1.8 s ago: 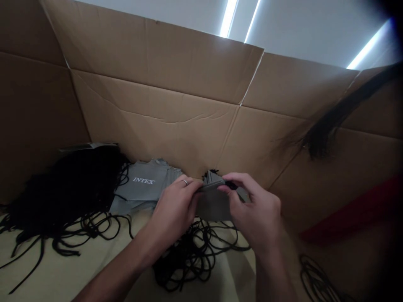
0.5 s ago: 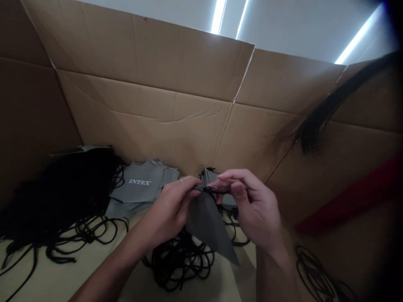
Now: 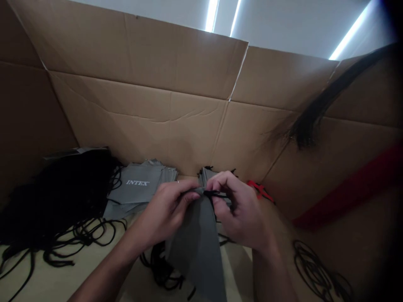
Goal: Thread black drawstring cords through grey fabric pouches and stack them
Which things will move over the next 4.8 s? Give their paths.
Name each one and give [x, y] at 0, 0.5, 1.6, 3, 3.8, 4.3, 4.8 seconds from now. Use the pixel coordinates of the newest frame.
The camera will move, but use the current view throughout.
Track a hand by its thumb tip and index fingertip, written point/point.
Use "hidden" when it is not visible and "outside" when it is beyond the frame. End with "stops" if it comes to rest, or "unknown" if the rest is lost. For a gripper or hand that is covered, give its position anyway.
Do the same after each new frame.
grey INTEX fabric pouch: [196, 243] [196, 235] [189, 217] [202, 231] [199, 232] [198, 229] [181, 215]
black drawstring cord: [214, 194] [207, 186] [198, 186] [201, 186] [196, 183] [195, 182] [221, 191]
thin metal threading needle: [152, 193] [150, 197] [132, 201] [211, 186] [204, 181] [202, 178] [183, 165]
left hand: [196, 192]/[201, 201] [192, 188]/[200, 193] [179, 184]/[189, 183] [196, 188]/[208, 188] [191, 184]/[201, 187] [187, 182]/[196, 185] [169, 172]/[178, 173]
right hand: [214, 196]/[213, 195] [215, 186]/[206, 188] [212, 190]/[205, 190] [209, 186]/[205, 179] [203, 188]/[203, 183] [201, 189]/[203, 182] [281, 234]/[272, 228]

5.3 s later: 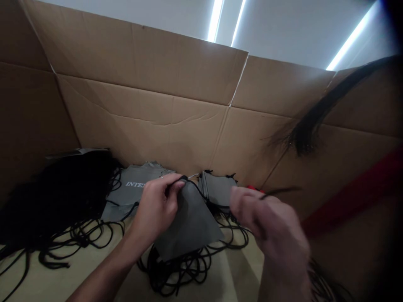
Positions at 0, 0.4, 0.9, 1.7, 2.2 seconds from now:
grey INTEX fabric pouch: [188, 222] [188, 256] [189, 256] [193, 252] [192, 256]
thin metal threading needle: [193, 175] [204, 187] [205, 192] stops
left hand: [181, 181]/[188, 186] [196, 192]/[202, 204] [194, 192]/[205, 196] [194, 193]/[205, 200] [197, 192]/[200, 206]
right hand: [254, 196]/[261, 231] [210, 210]/[234, 231] [210, 208]/[233, 227] [209, 208]/[233, 232] [209, 191]/[211, 190]

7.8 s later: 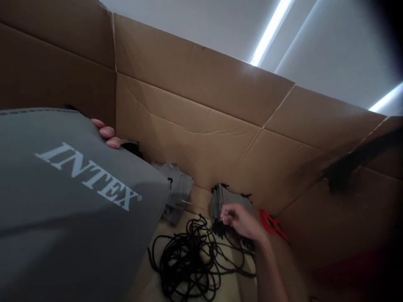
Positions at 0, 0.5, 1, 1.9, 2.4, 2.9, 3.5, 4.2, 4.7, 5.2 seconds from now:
grey INTEX fabric pouch: hidden hidden [169, 173] [244, 137] [228, 241] [236, 209] [238, 207] [236, 210] [239, 263] outside
black drawstring cord: hidden hidden [233, 211] [275, 197] [300, 203] [305, 209] [306, 208] [313, 210] [256, 213] [260, 228]
right hand: [224, 220]/[224, 223] [196, 225]/[209, 186] [227, 209]/[228, 203] [282, 204]/[284, 197] [303, 204]/[307, 200] [309, 204]/[317, 203] [314, 206]/[318, 209] [333, 210]/[333, 219] [274, 207]/[270, 212] [275, 208]/[273, 218]

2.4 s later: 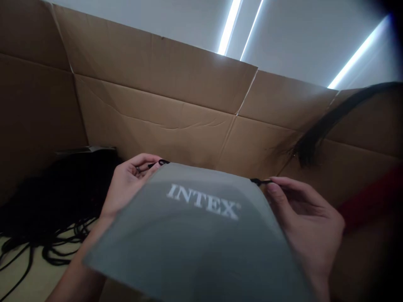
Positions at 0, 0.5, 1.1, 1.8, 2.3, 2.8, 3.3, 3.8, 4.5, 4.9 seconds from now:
grey INTEX fabric pouch: [198, 231] [207, 197] [207, 196] [204, 199] [208, 249] [241, 280] [216, 201] [208, 202] [203, 205] [209, 203]
black drawstring cord: [259, 181] [264, 186] [264, 185] [268, 185] [222, 198] [225, 212] [214, 183] [218, 184] [208, 187] [205, 192]
left hand: [169, 166]/[163, 163] [166, 166]/[165, 160] [160, 161]/[154, 158] [154, 158]/[145, 153] [210, 204]/[209, 186] [225, 218]/[230, 223] [210, 196]/[207, 189] [212, 198]/[215, 194] [201, 194]/[207, 193] [198, 194]/[207, 194]
right hand: [265, 182]/[270, 177] [271, 181]/[279, 179] [275, 181]/[279, 184] [287, 183]/[289, 190] [238, 190]/[234, 195] [238, 191]/[234, 200] [229, 199]/[229, 200] [218, 196]/[218, 204] [213, 195]/[207, 197] [211, 195]/[206, 201]

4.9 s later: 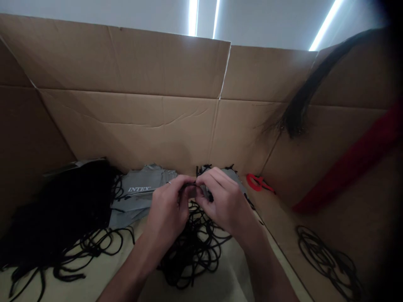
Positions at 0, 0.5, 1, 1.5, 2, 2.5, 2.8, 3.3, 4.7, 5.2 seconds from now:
grey INTEX fabric pouch: [200, 194] [199, 196] [195, 202] [196, 199] [199, 201] [196, 194] [208, 179] [210, 183] [195, 181] [203, 209]
black drawstring cord: [195, 184] [196, 184] [197, 181] [198, 179] [199, 182] [208, 177] [250, 162] [251, 161] [251, 159] [217, 181]
left hand: [189, 187]/[197, 185] [189, 185]/[197, 184] [188, 184]/[193, 181] [187, 183]/[192, 180] [188, 184]/[190, 175] [186, 178]/[186, 169] [153, 161]/[160, 166] [159, 169]/[156, 170] [131, 166]/[126, 164] [166, 176]/[161, 172]
right hand: [202, 186]/[197, 192] [203, 189]/[197, 187] [202, 193]/[206, 167] [203, 182]/[204, 180] [208, 176]/[207, 184] [213, 176]/[209, 183] [250, 159]/[252, 163] [252, 157]/[254, 160] [276, 155]/[269, 156] [234, 165]/[228, 171]

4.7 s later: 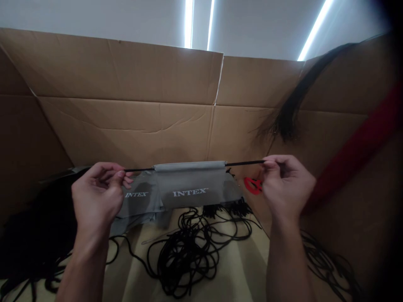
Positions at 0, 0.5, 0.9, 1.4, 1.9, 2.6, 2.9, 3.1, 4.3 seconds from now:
grey INTEX fabric pouch: [191, 185] [198, 213] [224, 236] [202, 204] [193, 203] [188, 218] [190, 211] [191, 213] [188, 207]
black drawstring cord: [244, 163] [212, 185] [213, 197] [206, 196] [189, 194] [190, 196] [193, 196] [194, 196] [186, 190]
left hand: [128, 172]/[123, 169] [162, 181]/[158, 177] [221, 217]/[221, 225] [196, 193]/[201, 191] [191, 194]/[189, 190] [192, 194]/[192, 188] [194, 199]/[191, 198] [196, 201]/[194, 199] [189, 193]/[190, 188]
right hand: [268, 159]/[262, 160] [228, 170]/[222, 175] [221, 175]/[216, 185] [227, 189]/[222, 203] [208, 208]/[202, 225] [207, 191]/[195, 198] [209, 188]/[198, 193] [210, 188]/[199, 191] [192, 192]/[187, 191]

